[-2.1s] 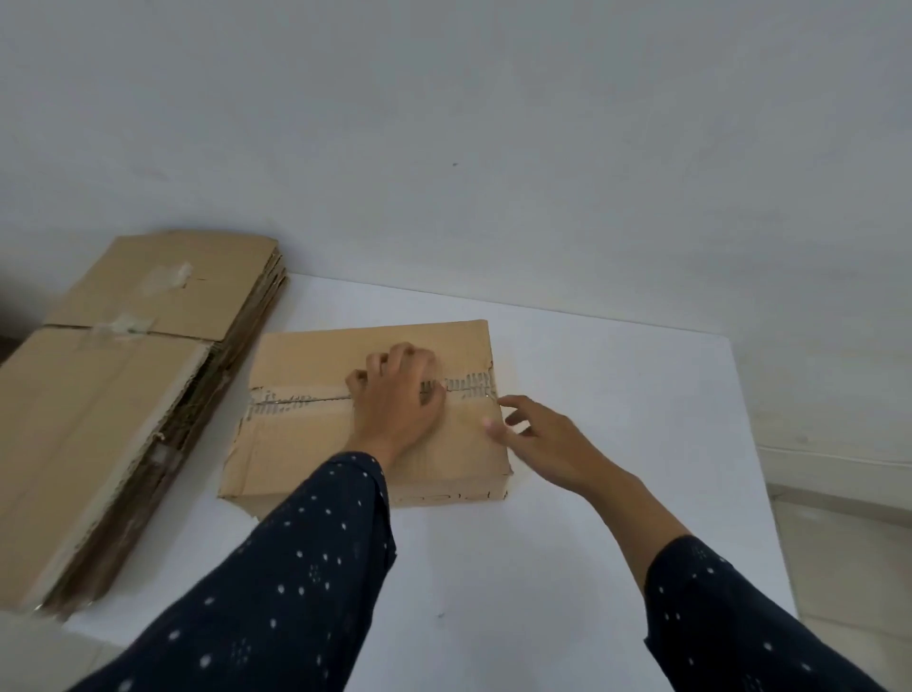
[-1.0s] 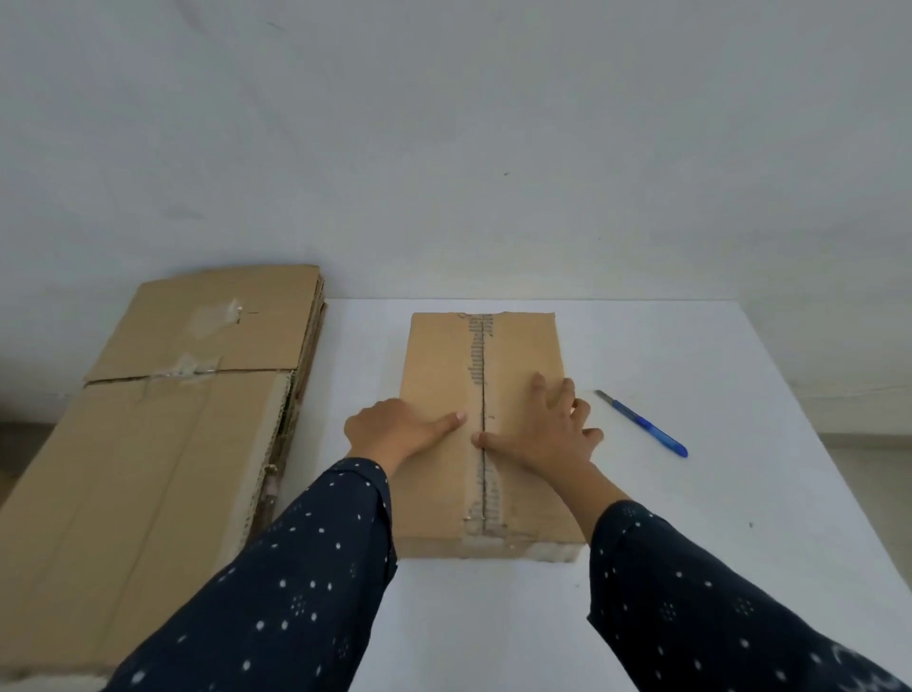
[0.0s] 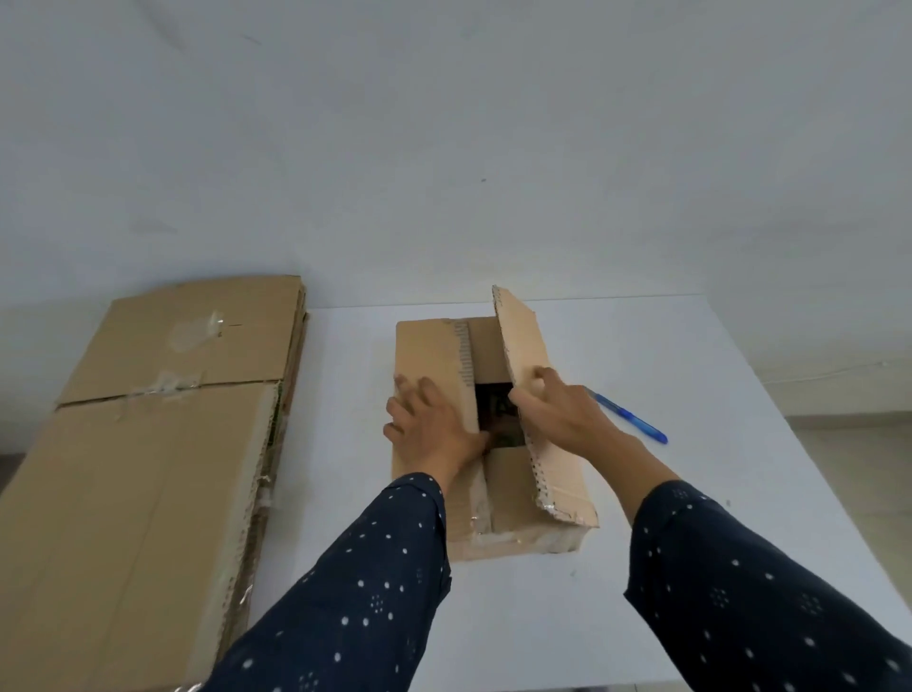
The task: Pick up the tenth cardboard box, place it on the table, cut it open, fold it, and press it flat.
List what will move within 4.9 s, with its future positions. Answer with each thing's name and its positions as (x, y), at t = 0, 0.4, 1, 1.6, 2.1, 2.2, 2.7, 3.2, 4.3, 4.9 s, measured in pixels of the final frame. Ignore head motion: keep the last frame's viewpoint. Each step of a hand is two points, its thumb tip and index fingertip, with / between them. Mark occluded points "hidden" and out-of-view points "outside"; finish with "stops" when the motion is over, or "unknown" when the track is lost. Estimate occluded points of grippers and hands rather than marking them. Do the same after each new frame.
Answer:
cardboard box marked Pico: (492, 435) (496, 432) (481, 416) (494, 404) (498, 416) (498, 415) (506, 409) (512, 419) (533, 423) (500, 406)
left hand: (498, 426)/(421, 380) (433, 383)/(418, 374) (440, 281)/(456, 286) (435, 327)/(399, 325) (412, 361)/(403, 398) (412, 366)/(400, 404) (477, 280)/(499, 287) (486, 377)/(446, 424) (539, 317)/(491, 296) (430, 242)/(465, 304)
right hand: (513, 394)/(536, 373) (593, 374)/(585, 364) (588, 361)/(590, 333) (507, 292)/(500, 280) (521, 296)/(506, 293) (528, 298)/(508, 304) (485, 268)/(506, 237) (521, 310)/(515, 240) (581, 358)/(574, 355) (479, 282)/(490, 225)

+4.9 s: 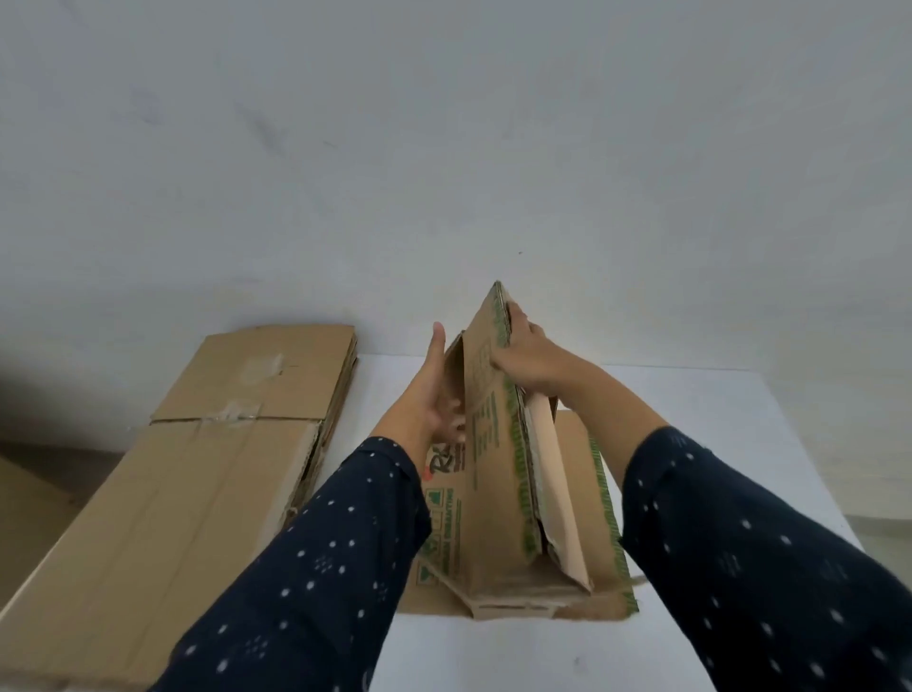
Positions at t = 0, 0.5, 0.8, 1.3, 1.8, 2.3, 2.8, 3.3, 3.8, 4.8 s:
cardboard box marked Pico: (506, 471) (504, 480) (507, 491) (509, 563) (497, 578) (495, 554) (498, 600) (496, 604) (496, 605) (340, 478)
left hand: (450, 315)/(486, 368) (509, 294)/(479, 317) (500, 305)/(477, 330) (452, 437)/(414, 423) (492, 483)/(457, 450) (491, 484)/(461, 451) (477, 547)/(467, 508) (476, 631)/(454, 576) (479, 626)/(459, 573) (228, 415)/(229, 411)
right hand: (493, 352)/(511, 300) (519, 329)/(522, 324) (567, 385)/(533, 359) (546, 414)/(546, 431) (518, 493)/(532, 459) (520, 495)/(536, 459) (520, 541)/(529, 503) (524, 654)/(540, 594) (520, 651)/(539, 593) (464, 457)/(482, 449)

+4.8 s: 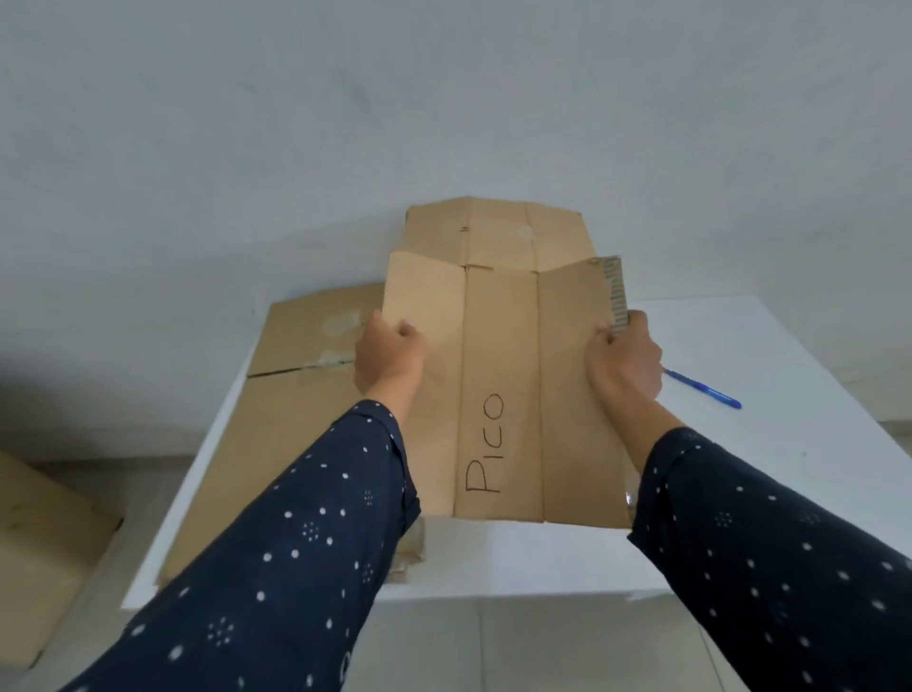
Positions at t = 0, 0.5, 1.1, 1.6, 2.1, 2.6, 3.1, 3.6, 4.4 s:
cardboard box marked Pico: (502, 364) (335, 406) (324, 422) (317, 423) (303, 424) (386, 430) (624, 419) (864, 363) outside
stack of flattened cardboard boxes: (292, 414) (292, 414) (292, 414) (312, 607) (294, 619) (389, 631) (621, 626) (828, 559) outside
left hand: (399, 323)/(388, 326) (235, 388)/(227, 378) (260, 419)/(223, 440) (252, 416)/(234, 452) (231, 412)/(235, 447) (298, 402)/(278, 445) (535, 388)/(504, 435) (787, 328)/(700, 372) outside
right hand: (609, 328)/(616, 325) (419, 374)/(429, 360) (378, 417)/(416, 401) (361, 423)/(399, 444) (352, 417)/(386, 448) (470, 403)/(490, 429) (735, 386)/(732, 407) outside outside

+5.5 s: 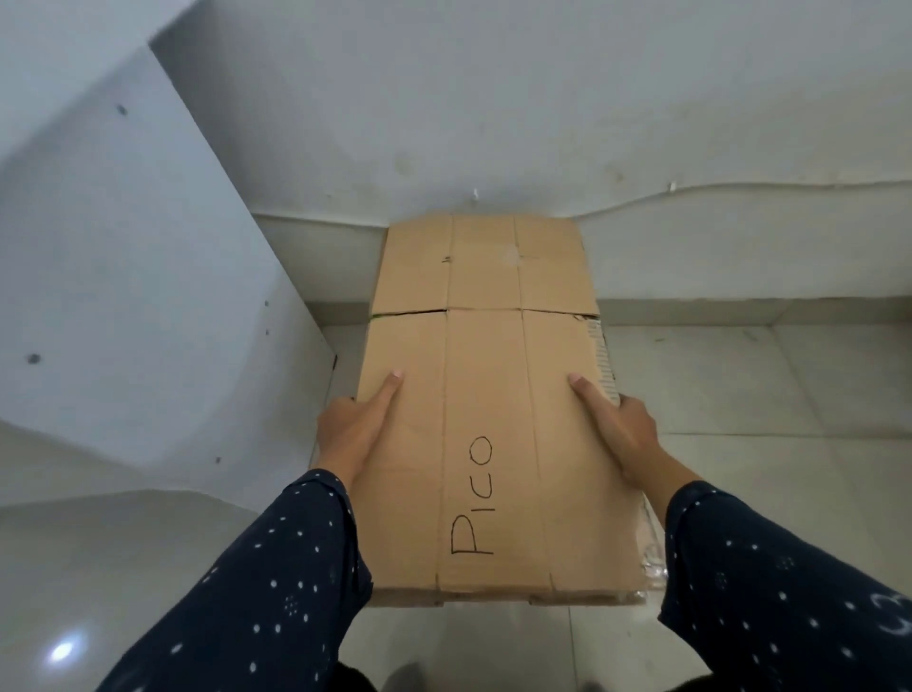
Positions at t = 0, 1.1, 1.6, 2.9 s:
cardboard box marked Pico: (489, 392) (480, 433) stops
stack of flattened cardboard boxes: (494, 598) (476, 562) stops
left hand: (399, 370)/(382, 415) (425, 423)/(403, 436) (426, 450)/(404, 472) (461, 578)/(474, 500)
right hand: (574, 374)/(589, 399) (528, 423)/(563, 432) (536, 439)/(552, 466) (516, 582)/(492, 499)

